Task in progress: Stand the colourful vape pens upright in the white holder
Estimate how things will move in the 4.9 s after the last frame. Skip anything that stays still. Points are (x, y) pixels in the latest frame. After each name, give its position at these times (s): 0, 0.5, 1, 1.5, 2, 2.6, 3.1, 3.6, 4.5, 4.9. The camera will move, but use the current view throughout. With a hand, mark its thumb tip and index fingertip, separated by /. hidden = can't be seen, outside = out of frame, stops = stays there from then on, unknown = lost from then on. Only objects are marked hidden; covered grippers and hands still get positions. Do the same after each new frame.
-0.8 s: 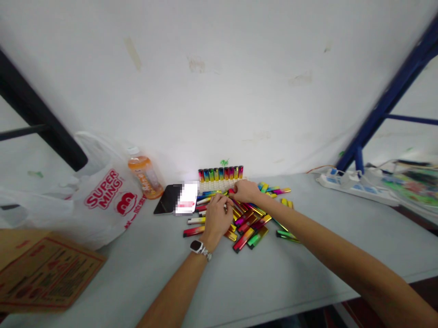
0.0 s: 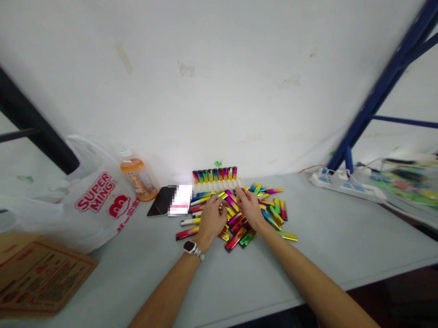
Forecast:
red and gold vape pen: (239, 191) (239, 197) (239, 197) (239, 197) (239, 190) (238, 173) stops
metallic gold vape pen: hidden hidden hidden hidden hidden hidden hidden (240, 191) (236, 191) (231, 185)
right hand: (236, 188)/(239, 201) (236, 196)/(237, 205) (234, 195)/(237, 206) (236, 195)/(237, 205) (234, 191)/(234, 190) (241, 171)/(238, 170) (240, 169)/(238, 168) (240, 169)/(238, 169) (239, 198)/(238, 193) (229, 179)/(231, 181)

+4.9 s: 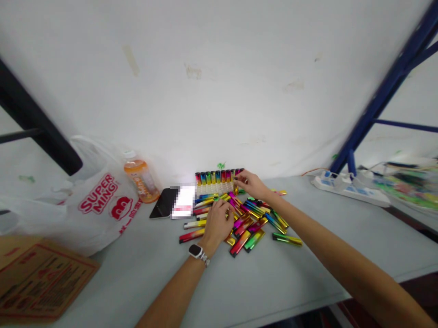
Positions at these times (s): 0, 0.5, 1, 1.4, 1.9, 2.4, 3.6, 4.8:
metallic gold vape pen: (237, 187) (242, 194) (244, 201) (246, 202) (246, 202) (246, 203) (223, 175) (224, 177)
right hand: (234, 181)/(236, 183) (243, 183)/(236, 192) (243, 194)/(242, 206) (247, 189)/(241, 207) (245, 193)/(243, 207) (246, 193)/(243, 207) (225, 176)/(222, 172) (234, 192)/(235, 192)

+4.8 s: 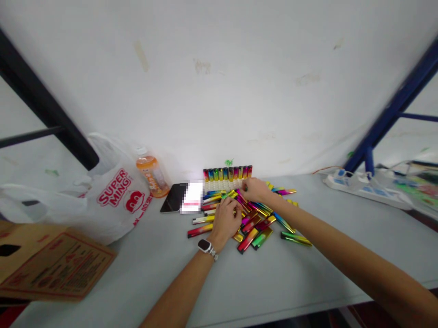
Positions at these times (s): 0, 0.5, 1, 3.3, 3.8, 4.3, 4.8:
magenta and gold vape pen: (241, 192) (240, 184) (235, 197) hidden hidden (235, 198) (223, 175)
left hand: (237, 209)/(241, 212) (236, 208)/(241, 211) (242, 193)/(244, 194) unknown
right hand: (241, 189)/(243, 189) (241, 190)/(246, 193) (240, 206)/(240, 209) (242, 205)/(248, 217) (242, 208)/(240, 200) (239, 194)/(238, 189) (223, 174)/(222, 174)

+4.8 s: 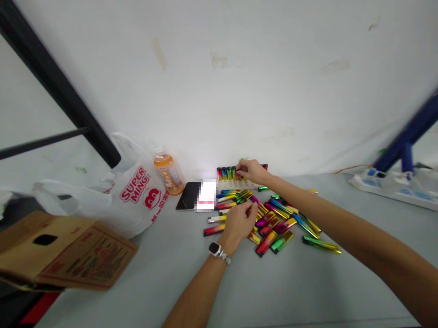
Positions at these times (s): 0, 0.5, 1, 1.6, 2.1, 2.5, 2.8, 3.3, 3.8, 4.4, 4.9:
green and gold vape pen: (242, 194) (242, 194) (241, 197) (245, 187) (245, 196) (248, 202) (245, 204) (248, 205) (248, 206) (247, 206) (252, 216)
left hand: (257, 204)/(253, 218) (250, 200)/(247, 215) (230, 192)/(233, 203) (233, 191)/(234, 193) (251, 195)/(251, 196) (256, 199)/(252, 209) (251, 199)/(248, 212) (255, 201)/(250, 213) (257, 200)/(251, 214) (254, 200)/(251, 213) (242, 196)/(249, 216)
right hand: (239, 172)/(237, 171) (241, 171)/(239, 171) (249, 196)/(243, 193) (251, 196)/(255, 196) (257, 200)/(255, 204) (257, 203)/(259, 210) (256, 206)/(258, 213) (255, 208)/(259, 216) (255, 209)/(259, 217) (256, 208)/(254, 209) (253, 223)/(245, 213)

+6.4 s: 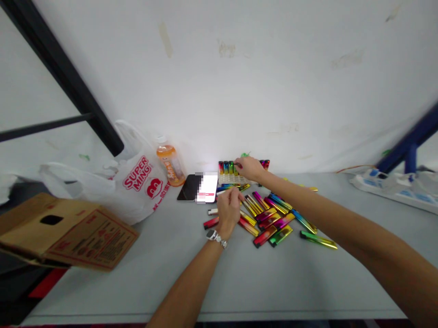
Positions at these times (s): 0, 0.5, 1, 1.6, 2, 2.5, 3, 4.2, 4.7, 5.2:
gold vape pen with black tip: (240, 187) (235, 188) (243, 187) (248, 184) (247, 188) (243, 194) hidden (242, 196) (245, 199) (246, 190)
left hand: (237, 189)/(242, 202) (217, 184)/(221, 188) (218, 183)/(221, 181) (253, 189)/(253, 195) (253, 191)/(253, 195) (240, 185)/(246, 204) unknown
right hand: (236, 166)/(235, 165) (236, 194)/(233, 188) (244, 190)/(244, 189) (256, 199)/(258, 204) (256, 201)/(263, 212) (252, 209)/(260, 218) (254, 205)/(264, 217) (254, 205)/(264, 216) (255, 202)/(253, 200) (247, 182)/(246, 182)

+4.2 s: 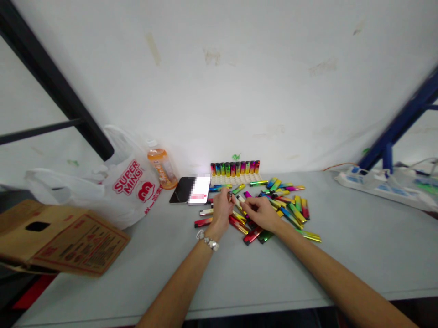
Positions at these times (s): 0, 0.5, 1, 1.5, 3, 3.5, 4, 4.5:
gold vape pen with black tip: (230, 196) (232, 199) (234, 190) (222, 168) stops
blue and gold vape pen: (220, 187) (220, 187) (220, 187) (220, 187) (217, 187) (234, 182) (238, 193) (235, 197)
left hand: (231, 189)/(234, 200) (218, 180)/(238, 200) (225, 184)/(234, 188) (231, 194)/(228, 203) (209, 197)/(209, 200) (245, 180)/(243, 180) (235, 183)/(241, 199) unknown
right hand: (242, 205)/(252, 215) (242, 201)/(241, 200) (234, 183)/(234, 183) (220, 166)/(217, 165) (222, 193)/(222, 189) (240, 196)/(240, 189) (242, 198)/(241, 202) (240, 206)/(242, 212)

